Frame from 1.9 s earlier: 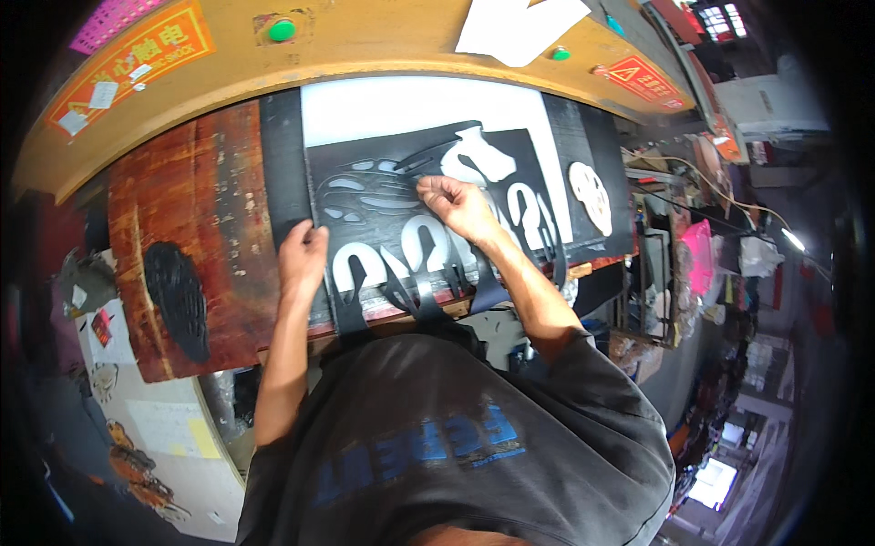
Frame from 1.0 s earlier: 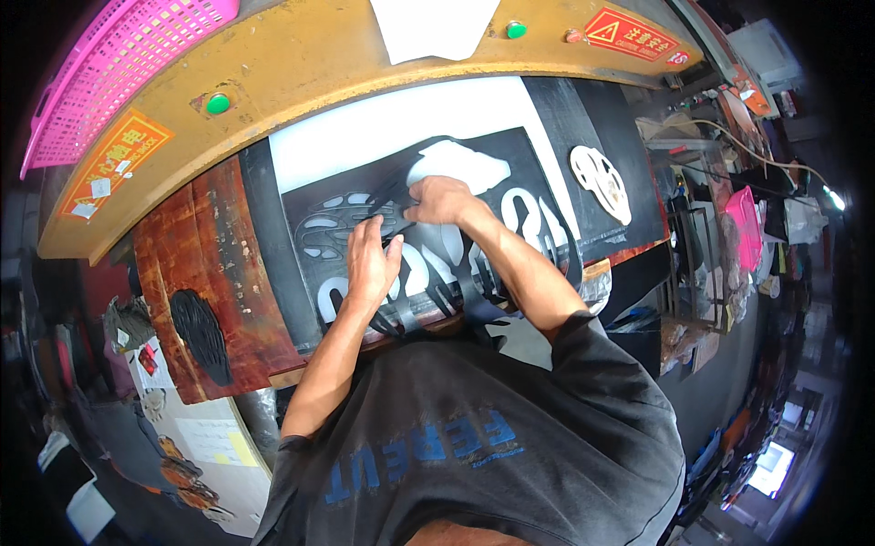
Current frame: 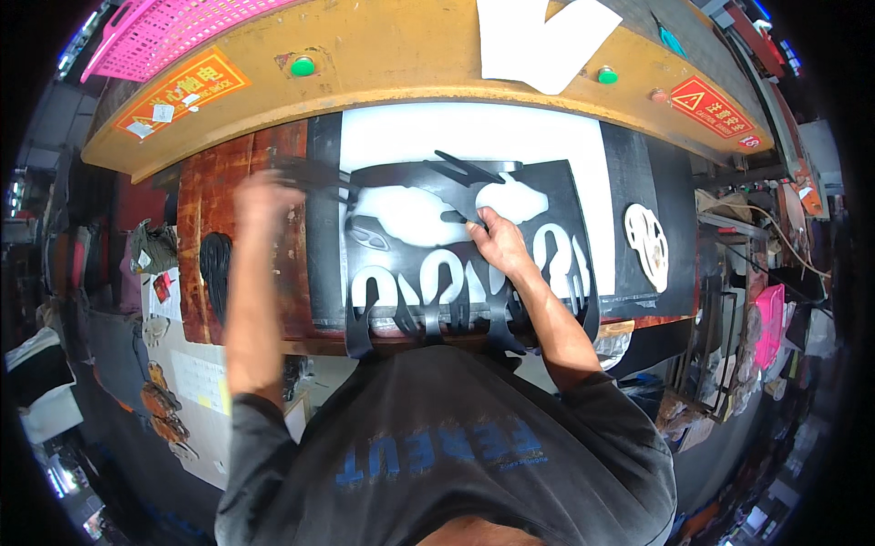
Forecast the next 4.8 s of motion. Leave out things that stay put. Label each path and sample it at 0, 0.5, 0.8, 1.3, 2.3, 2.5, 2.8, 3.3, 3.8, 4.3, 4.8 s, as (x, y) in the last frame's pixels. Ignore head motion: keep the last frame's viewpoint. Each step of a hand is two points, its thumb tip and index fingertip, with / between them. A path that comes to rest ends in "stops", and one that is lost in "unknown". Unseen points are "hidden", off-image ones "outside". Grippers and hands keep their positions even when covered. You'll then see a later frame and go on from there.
black rubber sheet with cut-out holes: (468, 248) (468, 248) (468, 248) (473, 242) (461, 243) (457, 244) (456, 250) (442, 247) stops
black lattice rubber cut piece: (312, 177) (306, 226) (380, 239) (379, 236) (375, 241) (377, 248) (391, 302) (356, 244) (379, 227) (200, 260) (232, 276)
left hand: (286, 181)/(292, 180) (259, 231)/(275, 227) (391, 285)/(395, 261) (336, 215)/(347, 230) (334, 214)/(342, 231) (332, 214)/(341, 231) (320, 218)/(322, 231) (381, 274)/(363, 242) (361, 248)/(376, 241) (172, 239)/(197, 226) (233, 309)/(240, 316)
right hand: (468, 226)/(475, 222) (477, 229)/(489, 207) (344, 246)/(349, 219) (344, 259)/(345, 253) (363, 263)/(356, 263) (371, 269)/(354, 271) (374, 313)/(363, 313) (373, 240)/(365, 239) (394, 190)/(403, 205) (394, 253)/(400, 257) (406, 271)/(409, 275)

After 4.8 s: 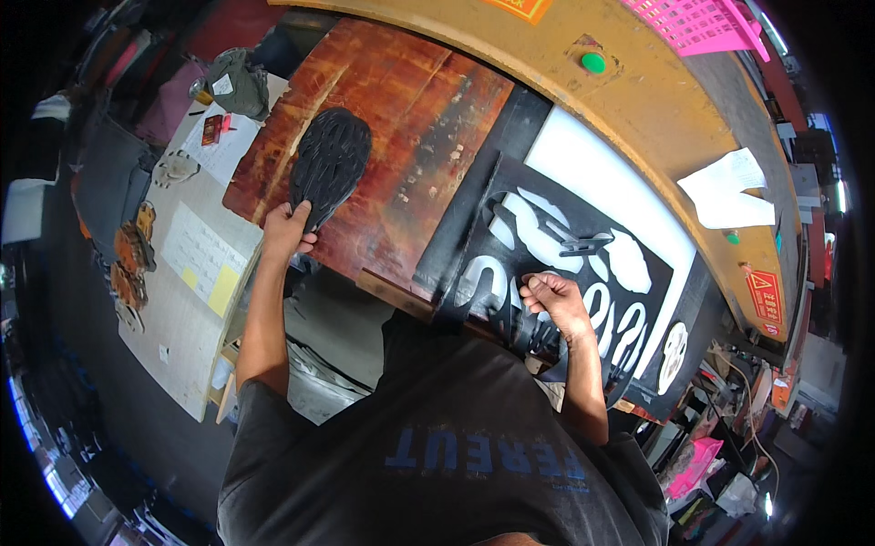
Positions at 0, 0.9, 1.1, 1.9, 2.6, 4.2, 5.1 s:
black rubber sheet with cut-out holes: (558, 270) (558, 270) (558, 270) (558, 270) (558, 270) (560, 265) (545, 487)
black lattice rubber cut piece: (328, 167) (346, 219) (308, 176) (322, 152) (338, 173) (406, 215) hidden
left hand: (306, 201)/(306, 213) (279, 214)/(290, 205) (271, 222)/(279, 211) (297, 171)/(292, 167) (314, 184)/(336, 183) (510, 206)/(506, 212) (764, 440)/(752, 441)
right hand: (530, 278)/(523, 281) (426, 177)/(417, 168) (376, 114)/(371, 113) (463, 178)/(461, 175) (375, 122)/(367, 127) (668, 316)/(659, 322) outside

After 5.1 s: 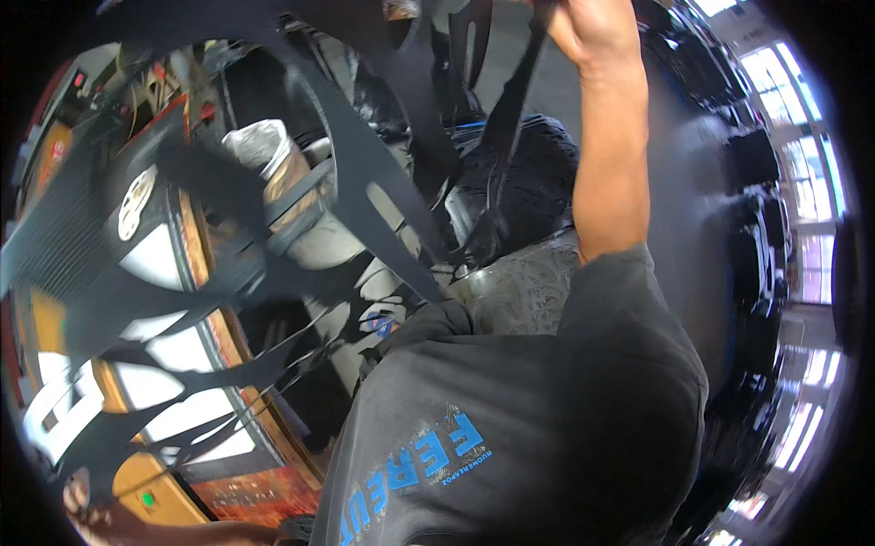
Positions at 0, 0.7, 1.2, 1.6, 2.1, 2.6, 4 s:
black rubber sheet with cut-out holes: (253, 239) (434, 151) (508, 177) (508, 177) (508, 177) hidden hidden
uncut glossy black rubber sheet: (283, 84) (283, 84) (283, 84) (283, 84) (283, 84) (289, 105) (304, 61)
right hand: outside (580, 200)/(568, 207) (565, 232)/(566, 237) (466, 199)/(465, 205) (379, 86)/(378, 92) (346, 110)/(353, 113) (369, 18)/(370, 24)

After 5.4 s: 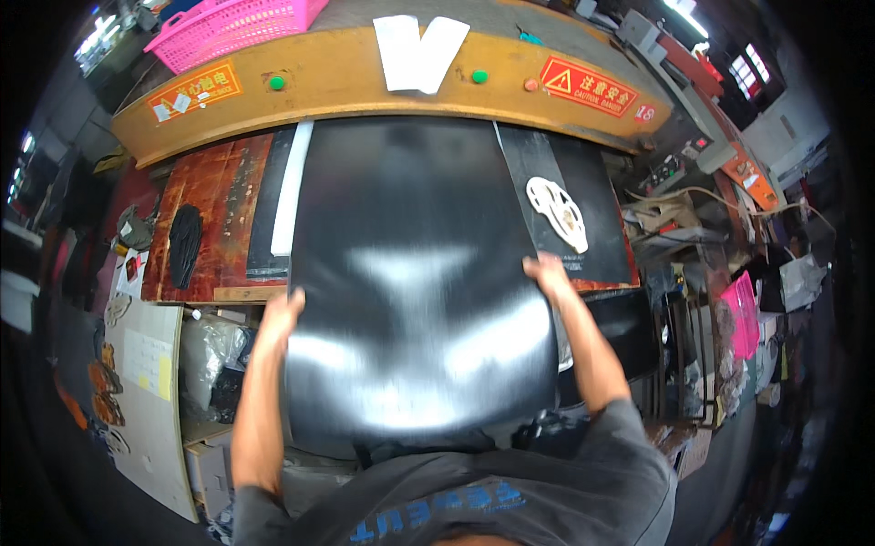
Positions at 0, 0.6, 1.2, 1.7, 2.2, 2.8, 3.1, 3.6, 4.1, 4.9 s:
uncut glossy black rubber sheet: (417, 280) (401, 187) stops
white sole-shaped cutting die: (556, 213) (556, 213) (555, 219) (551, 205) (330, 197) (323, 195) (341, 186) (642, 264) (599, 305) (613, 294)
left hand: (298, 283)/(302, 291) (283, 217)/(273, 228) (280, 240)/(267, 224) (296, 237)/(283, 221) (297, 242)/(289, 226) (292, 245)/(289, 231) (282, 244)/(283, 232) (279, 234)/(266, 218) (410, 281)/(413, 262) (408, 281)/(411, 263)
right hand: (523, 257)/(518, 256) (502, 212)/(507, 224) (546, 232)/(552, 193) (532, 202)/(550, 168) (308, 198)/(333, 158) (319, 222)/(329, 181) (337, 216)/(348, 190) (652, 262)/(638, 249) (622, 320)/(602, 295) (641, 302)/(617, 280)

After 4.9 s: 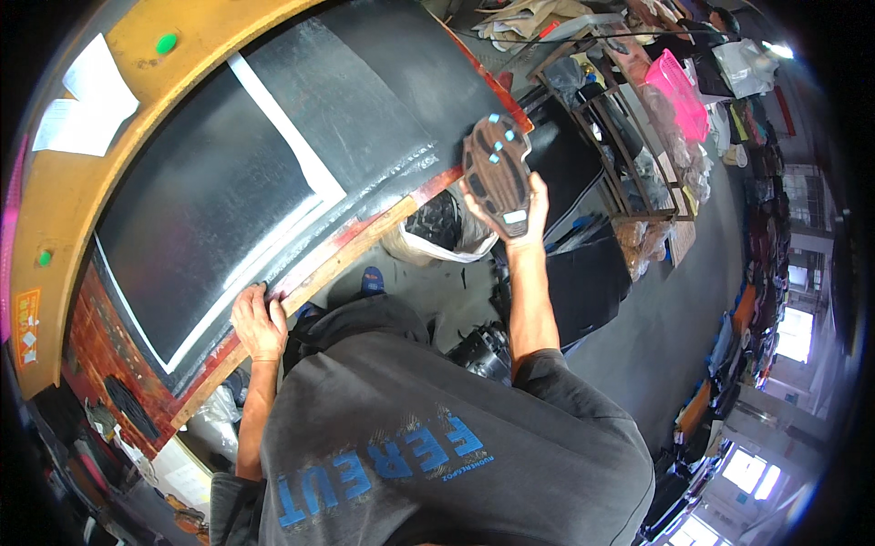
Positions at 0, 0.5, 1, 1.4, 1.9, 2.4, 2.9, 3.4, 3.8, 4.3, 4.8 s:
white sole-shaped cutting die: (498, 175) (489, 185) (488, 171) (241, 204) (154, 278) (164, 287) (173, 289) (154, 301) (154, 301) (154, 300) (166, 281)
left hand: (272, 302)/(261, 285) (276, 304)/(265, 287) (286, 298)/(274, 285) (267, 338)/(262, 326) (175, 380)/(171, 373) (144, 313)/(140, 304) (142, 293)/(144, 295) (105, 312)/(110, 313) (164, 345)/(174, 336) (176, 356)/(177, 348) (171, 347)/(172, 341)
right hand: (541, 173)/(496, 150) (531, 190)/(482, 164) (526, 174)/(487, 151) (255, 262)/(246, 214) (159, 319)/(151, 284) (165, 320)/(159, 281) (175, 294)/(164, 260) (152, 327)/(147, 282) (257, 292)/(255, 282) (171, 321)/(167, 270) (159, 306)/(159, 263)

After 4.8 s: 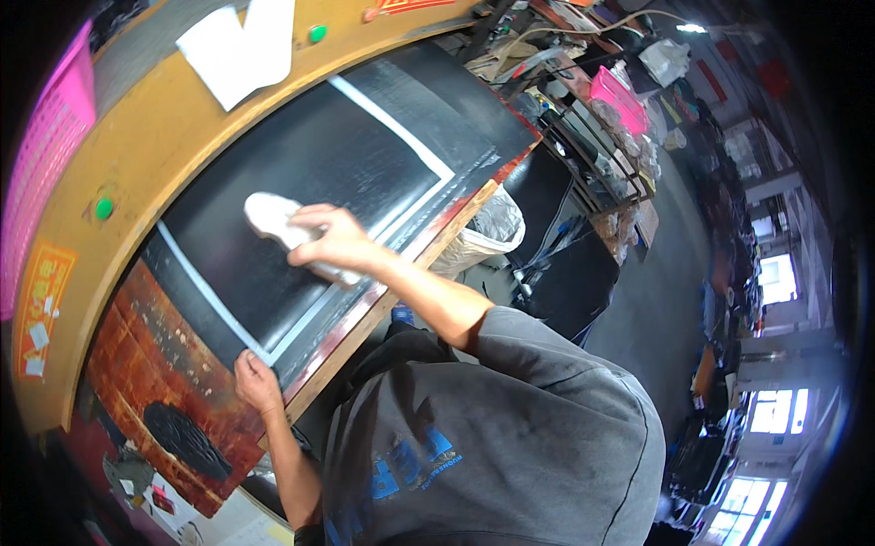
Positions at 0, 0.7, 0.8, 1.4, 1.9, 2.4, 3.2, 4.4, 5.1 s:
white sole-shaped cutting die: (301, 238) (529, 174) (534, 168) (552, 178) (538, 176) (488, 183) (512, 154) (241, 261) (249, 270)
left hand: (250, 356)/(248, 351) (312, 324)/(303, 320) (310, 324)/(302, 321) (301, 328)/(293, 326) (306, 329)/(299, 328) (310, 327)/(301, 326) (312, 327)/(305, 327) (256, 383)/(257, 382) (258, 381)/(257, 379)
right hand: (298, 257)/(291, 221) (547, 170)/(520, 157) (556, 165)/(526, 151) (577, 186)/(545, 161) (568, 179)/(532, 157) (519, 167)/(480, 156) (526, 159)/(502, 143) (245, 298)/(236, 263) (272, 247)/(276, 227)

